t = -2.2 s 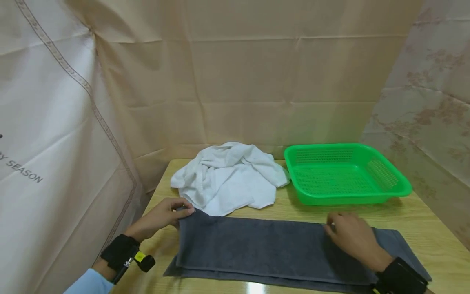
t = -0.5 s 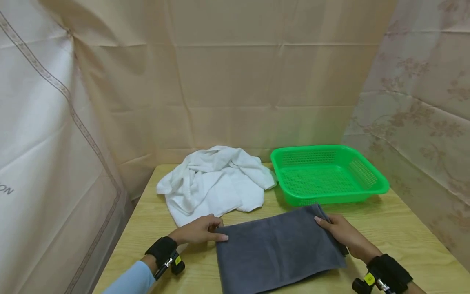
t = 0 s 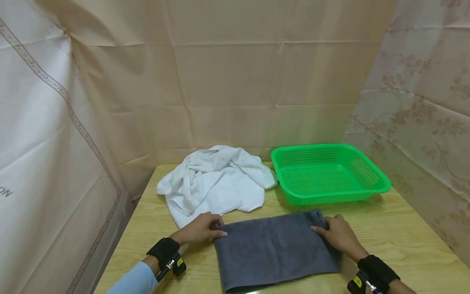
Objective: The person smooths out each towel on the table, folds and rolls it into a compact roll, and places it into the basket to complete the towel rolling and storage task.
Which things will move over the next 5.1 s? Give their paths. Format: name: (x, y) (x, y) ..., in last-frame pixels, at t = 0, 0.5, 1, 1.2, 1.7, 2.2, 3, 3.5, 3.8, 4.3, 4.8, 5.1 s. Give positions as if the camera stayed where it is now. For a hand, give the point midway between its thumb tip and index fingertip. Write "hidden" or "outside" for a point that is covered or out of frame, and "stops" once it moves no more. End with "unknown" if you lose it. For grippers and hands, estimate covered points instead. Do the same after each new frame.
dark gray towel: (276, 250) (270, 247) (250, 247) (250, 242) (267, 238) (265, 234) (266, 232) stops
left hand: (226, 232) (224, 230) (213, 259) (222, 276) (255, 276) (246, 293) (249, 268) (247, 273) (246, 274) (250, 263) (249, 256) (247, 257)
right hand: (316, 227) (312, 224) (278, 227) (264, 212) (253, 198) (277, 276) (290, 271) (288, 272) (286, 278) (290, 270) (291, 258) (290, 258)

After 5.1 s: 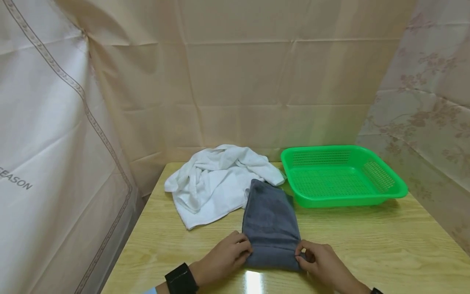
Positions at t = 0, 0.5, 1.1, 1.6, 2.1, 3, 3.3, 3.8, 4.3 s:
dark gray towel: (271, 229) (271, 228) (270, 231) (270, 228) (269, 228) (268, 235) (269, 234) (268, 234) (268, 240)
right hand: (296, 258) (293, 266) (296, 255) (294, 249) (292, 258) (295, 248) (294, 246) (291, 256) (291, 251)

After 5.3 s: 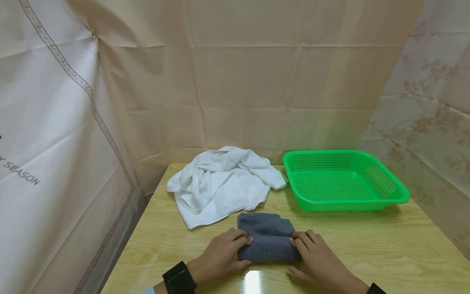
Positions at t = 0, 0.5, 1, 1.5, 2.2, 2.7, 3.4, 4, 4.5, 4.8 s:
dark gray towel: (267, 239) (268, 241) (269, 245) stops
left hand: (253, 252) (252, 247) (254, 243) (254, 251) (255, 242) (255, 247) (256, 243) (256, 249) (259, 249) (259, 247)
right hand: (290, 252) (291, 249) (291, 244) (289, 252) (286, 245) (285, 242) (283, 248) (279, 251) (282, 254) (276, 247)

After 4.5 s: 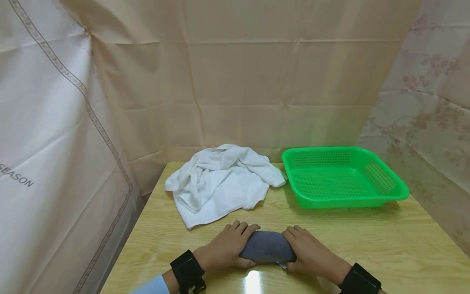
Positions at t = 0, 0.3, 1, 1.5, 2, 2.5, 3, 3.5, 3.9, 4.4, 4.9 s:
dark gray towel: (267, 247) (266, 245) (265, 236) (287, 173) (291, 163) (287, 161) (288, 160) (293, 160) (295, 160) (297, 161) (301, 160)
left hand: (258, 248) (259, 246) (255, 232) (282, 204) (304, 200) stops
right hand: (282, 253) (276, 246) (276, 235) (302, 179) (305, 167) (300, 165) (300, 165) (304, 164) (306, 164) (308, 165) (311, 166)

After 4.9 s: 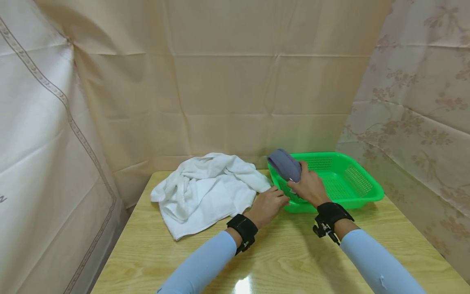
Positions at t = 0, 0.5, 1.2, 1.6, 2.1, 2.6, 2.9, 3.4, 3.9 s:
right hand: (295, 171) (299, 171) (301, 174) (300, 175) (300, 176) (300, 177) (300, 177) (299, 178) (298, 181)

